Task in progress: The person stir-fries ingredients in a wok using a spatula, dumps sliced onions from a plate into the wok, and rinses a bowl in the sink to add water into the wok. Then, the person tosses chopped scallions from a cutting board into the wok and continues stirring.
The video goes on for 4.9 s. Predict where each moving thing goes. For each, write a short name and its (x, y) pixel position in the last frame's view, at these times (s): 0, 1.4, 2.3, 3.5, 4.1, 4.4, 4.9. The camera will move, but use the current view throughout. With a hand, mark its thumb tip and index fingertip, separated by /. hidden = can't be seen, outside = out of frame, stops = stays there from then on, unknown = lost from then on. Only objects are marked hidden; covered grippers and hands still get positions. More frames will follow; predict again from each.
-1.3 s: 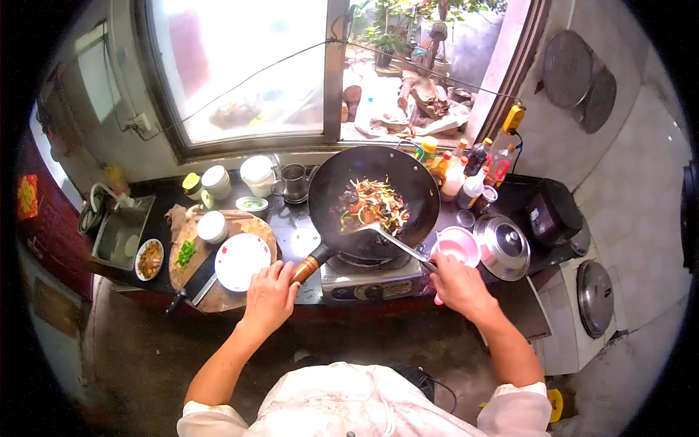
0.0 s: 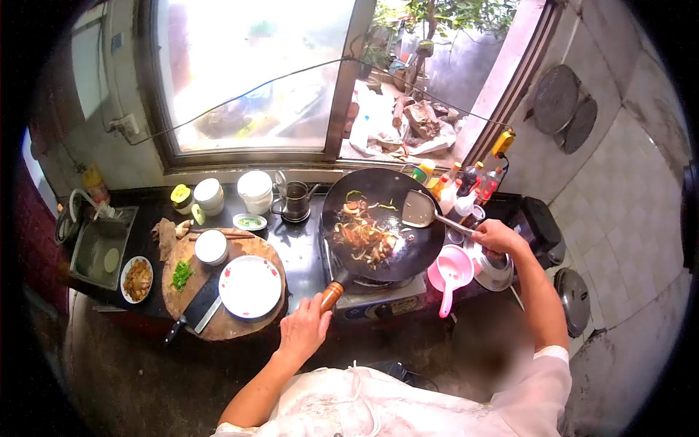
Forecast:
metal spatula: (439, 217) (406, 208) (430, 229) (414, 251) (406, 239) (392, 254) (386, 216)
right hand: (472, 237)/(478, 247) (428, 239)/(433, 233) (473, 261)/(471, 254) (450, 251)/(454, 260) (445, 278)/(441, 258) (444, 294)/(438, 272) (435, 252)/(425, 232)

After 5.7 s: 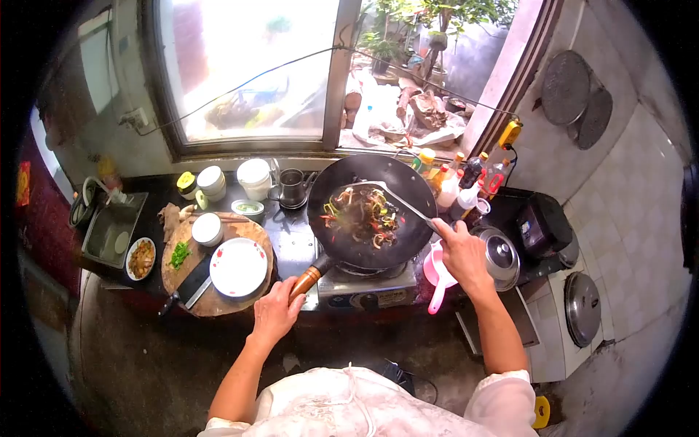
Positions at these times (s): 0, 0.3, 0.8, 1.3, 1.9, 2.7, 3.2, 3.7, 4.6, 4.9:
metal spatula: (400, 201) (403, 219) (378, 237) (378, 237) (378, 237) (378, 237) (378, 237) (378, 237) (401, 215) (426, 205)
cleaver with black handle: (192, 284) (192, 284) (192, 284) (196, 301) (164, 278) (188, 236) (252, 197) (165, 245) (182, 256) (182, 256)
chopped green scallions: (179, 255) (179, 255) (179, 255) (179, 255) (175, 254) (218, 236) (284, 210) (284, 210) hidden hidden
white plate with red flowers: (238, 268) (238, 268) (238, 268) (222, 267) (238, 267) stops
stir-fried meat and vegetables: (363, 215) (361, 220) (356, 218) (356, 218) (356, 218) (356, 218) (356, 218) (356, 218) (337, 206) (334, 206)
left hand: (303, 298)/(295, 279) (304, 296)/(297, 280) (211, 293)/(206, 285) (179, 328)/(178, 324) (165, 300)/(164, 306) (186, 267)/(184, 266) (237, 236)/(235, 238) (174, 275)/(165, 269) (233, 280)/(230, 267) (281, 308)/(278, 293)
right hand: (447, 243)/(436, 226) (453, 255)/(440, 238) (408, 265)/(413, 238) (171, 240)/(168, 232) (179, 248)/(182, 236) (179, 202)/(182, 189) (350, 163)/(349, 161) (370, 245)/(382, 219) (423, 247)/(430, 239) (448, 229)/(455, 231)

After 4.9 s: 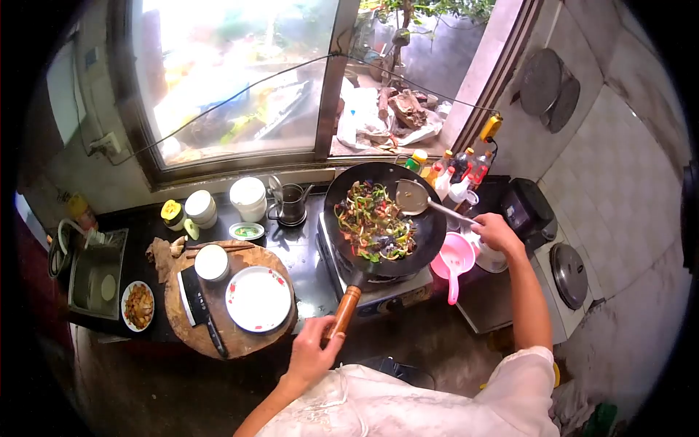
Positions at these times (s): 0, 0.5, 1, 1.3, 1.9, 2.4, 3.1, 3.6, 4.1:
metal spatula: (437, 206) (449, 209) (399, 234) (432, 223) (400, 238) (395, 243) (413, 235) (400, 252) (364, 250)
stir-fried meat and vegetables: (375, 222) (375, 222) (366, 221) (371, 232) (356, 219) (362, 228) (380, 231) (387, 221) (401, 221)
left hand: (339, 335)/(332, 321) (348, 326)/(344, 310) (349, 327)/(344, 309) (349, 326)/(345, 309) (348, 326)/(343, 310) (350, 326)/(345, 310) (345, 324)/(342, 309) (376, 321)/(369, 307) (340, 288)/(335, 273)
right hand: (469, 229)/(472, 229) (485, 223)/(488, 217) (435, 260)/(436, 257) (479, 253)/(478, 244) (436, 264)/(434, 266) (453, 279)/(448, 263) (475, 254)/(462, 241) (431, 292)/(430, 272) (433, 305)/(433, 291)

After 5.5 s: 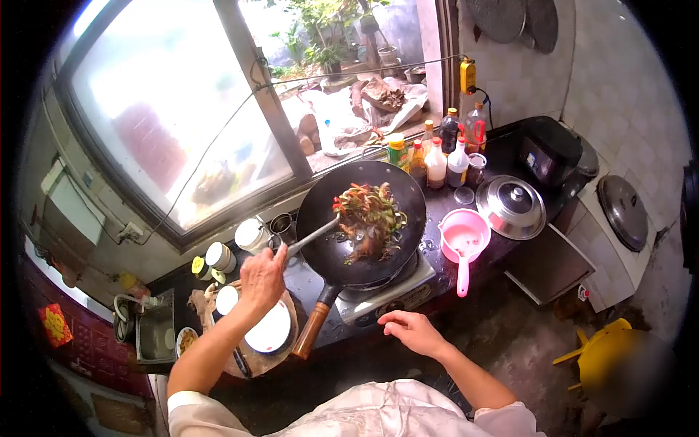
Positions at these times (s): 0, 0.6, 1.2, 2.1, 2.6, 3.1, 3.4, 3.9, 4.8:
metal spatula: (321, 232) (357, 206) (308, 261) (299, 250) (308, 262) (335, 258) (324, 274) (340, 266) (356, 227)
stir-fried meat and vegetables: (368, 216) (374, 236) (367, 239) (374, 229) (386, 230) (378, 225) (368, 229) (364, 231) (328, 233)
black stove knob: (394, 309) (394, 309) (394, 309) (394, 309) (398, 308) (397, 308) (397, 307) (390, 310) (373, 316)
left hand: (280, 266)/(285, 250) (313, 216)/(315, 209) (244, 287)/(254, 272) (277, 258)/(260, 261) (273, 269)/(257, 267) (298, 290)/(301, 296) (276, 307)/(276, 300) (319, 270)/(311, 277) (316, 344)/(305, 323)
right hand: (388, 327)/(381, 322) (404, 334)/(398, 329) (389, 330)/(382, 326) (402, 325)/(410, 317) (395, 321)/(404, 308) (397, 317)/(398, 311) (394, 315)/(397, 310) (374, 312)/(378, 313) (396, 233)/(400, 228)

